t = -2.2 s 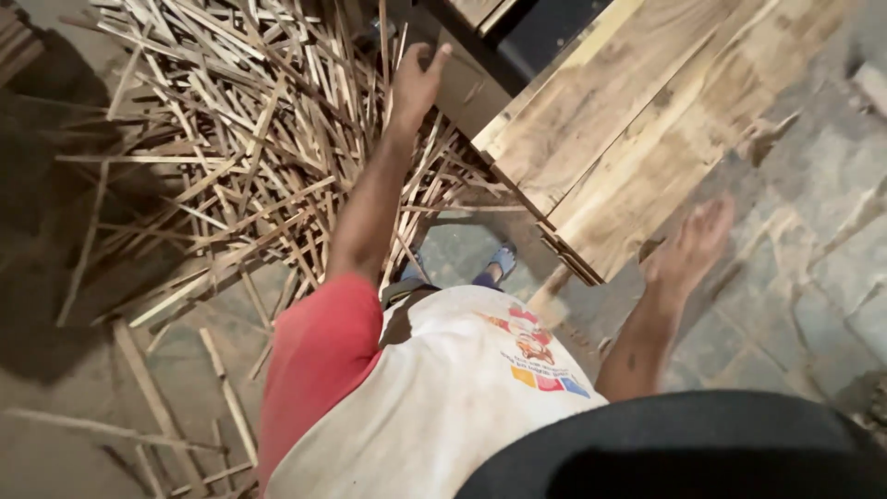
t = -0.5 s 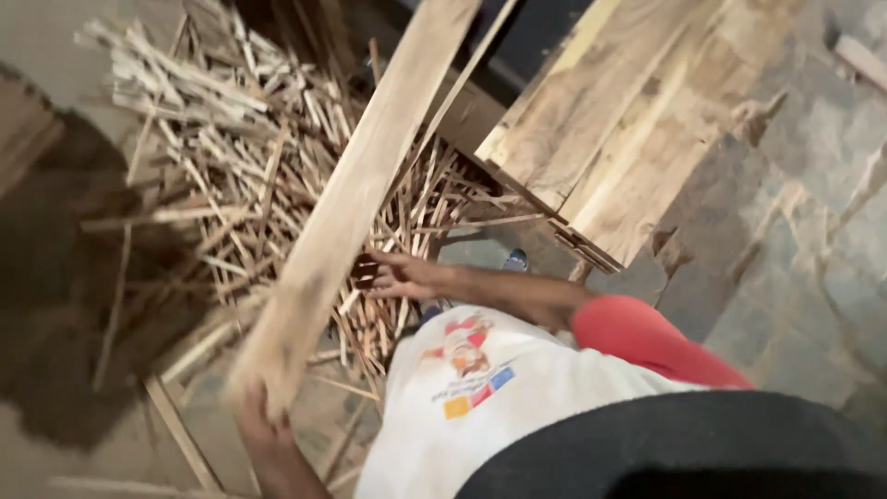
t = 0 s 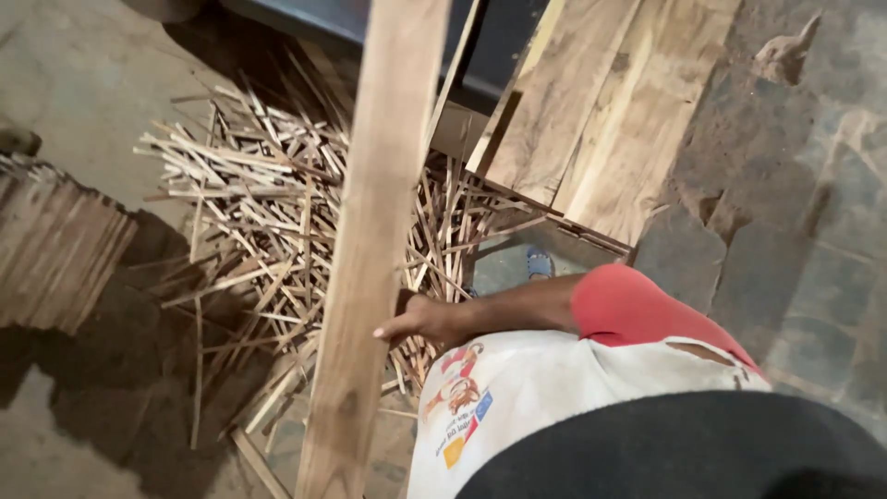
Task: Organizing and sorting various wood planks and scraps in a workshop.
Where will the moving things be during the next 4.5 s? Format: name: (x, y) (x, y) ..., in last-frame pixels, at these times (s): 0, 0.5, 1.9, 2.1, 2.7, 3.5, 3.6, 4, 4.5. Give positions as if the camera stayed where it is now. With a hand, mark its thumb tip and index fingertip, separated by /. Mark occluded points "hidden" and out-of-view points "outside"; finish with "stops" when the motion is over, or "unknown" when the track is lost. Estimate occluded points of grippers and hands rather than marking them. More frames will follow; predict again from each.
wide wooden plank with oval grain: (374, 208) (501, 183) (574, 87) (590, 77) stops
narrow pale wooden plank: hidden hidden hidden hidden hidden (432, 42) (434, 34) (441, 12) (427, 55)
right hand: (382, 330)/(371, 323) (483, 250)/(475, 248) (509, 309)/(500, 282) (515, 303)/(506, 278) (516, 296)/(506, 271) (515, 291)/(510, 266) (515, 290)/(512, 266) (530, 283)/(527, 260) (524, 280)/(520, 255)

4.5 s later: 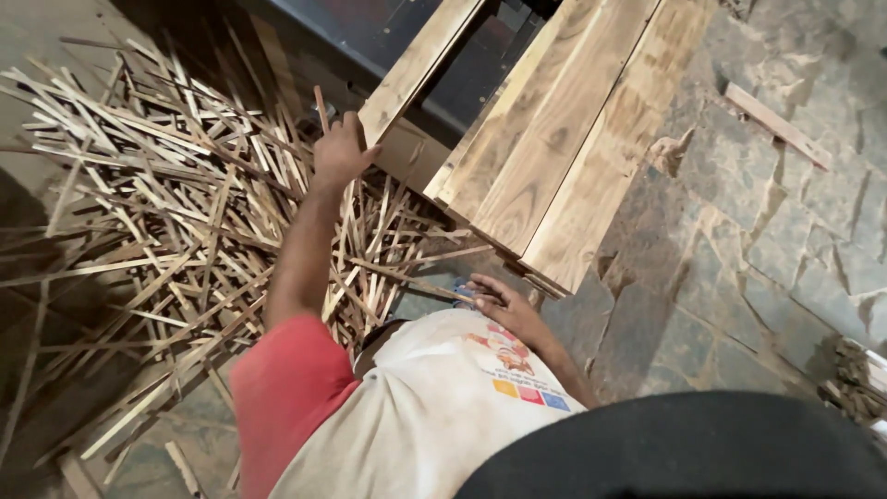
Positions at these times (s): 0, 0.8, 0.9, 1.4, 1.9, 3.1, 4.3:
narrow pale wooden plank: (416, 67) (362, 162) (370, 164) (461, 157) (515, 117) (526, 106) (523, 96)
thin orange-brown wood strip: hidden hidden hidden (408, 134) (408, 134) (408, 134) (198, 177)
left hand: (380, 150)/(353, 123) (290, 340)/(255, 316) (296, 363)/(262, 338) (350, 342)/(318, 307) (422, 246)/(404, 227) (482, 163)/(469, 158) (279, 176)/(273, 170)
right hand: (476, 303)/(472, 278) (428, 310)/(417, 286) (411, 311)/(403, 286) (399, 260)/(397, 235) (415, 281)/(403, 264) (448, 295)/(438, 267) (450, 299)/(442, 278)

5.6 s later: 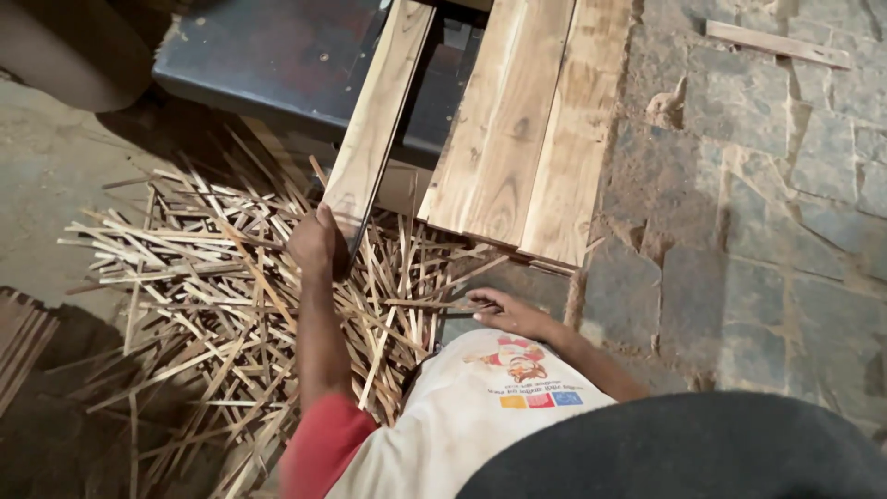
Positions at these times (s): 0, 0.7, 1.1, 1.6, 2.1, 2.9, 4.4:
wide wooden plank with yellow edge: (377, 118) (358, 256) (437, 211) (529, 194) (607, 158) (639, 134) (500, 180)
wooden plank with dark stains: hidden hidden hidden hidden (540, 17) (540, 17) (353, 144)
left hand: (323, 205)/(323, 231) (329, 448)/(347, 455) (326, 404)/(336, 419) (381, 353)/(387, 342) (516, 274)/(503, 249) (531, 236)/(528, 221) (345, 205)/(348, 203)
right hand: (476, 317)/(467, 296) (378, 347)/(368, 339) (406, 328)/(390, 315) (504, 219)/(488, 214) (541, 263)/(575, 219) (550, 241)/(602, 199) (464, 328)/(447, 289)

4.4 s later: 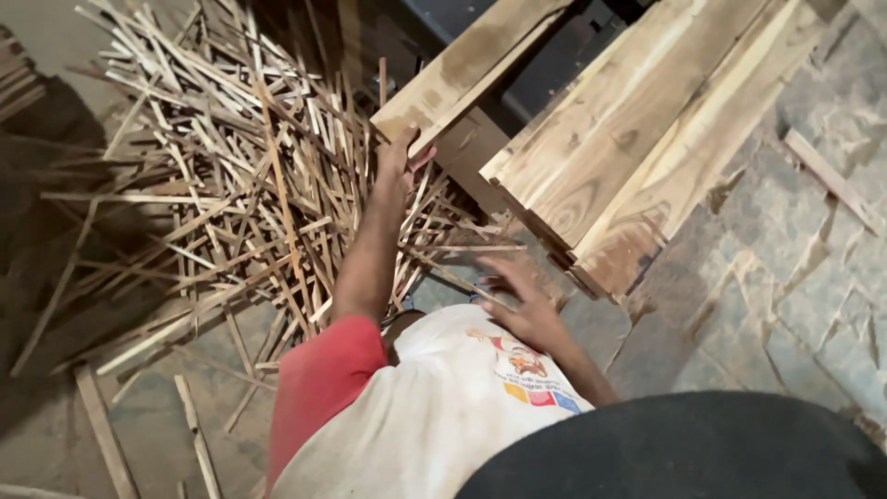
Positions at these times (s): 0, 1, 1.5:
wooden plank with dark stains: (464, 72) (367, 187) (364, 193)
left hand: (412, 127)/(414, 127) (296, 316)/(284, 303) (263, 360)/(253, 351)
right hand: (487, 303)/(486, 259) (400, 222)/(392, 220) (417, 177)/(390, 171)

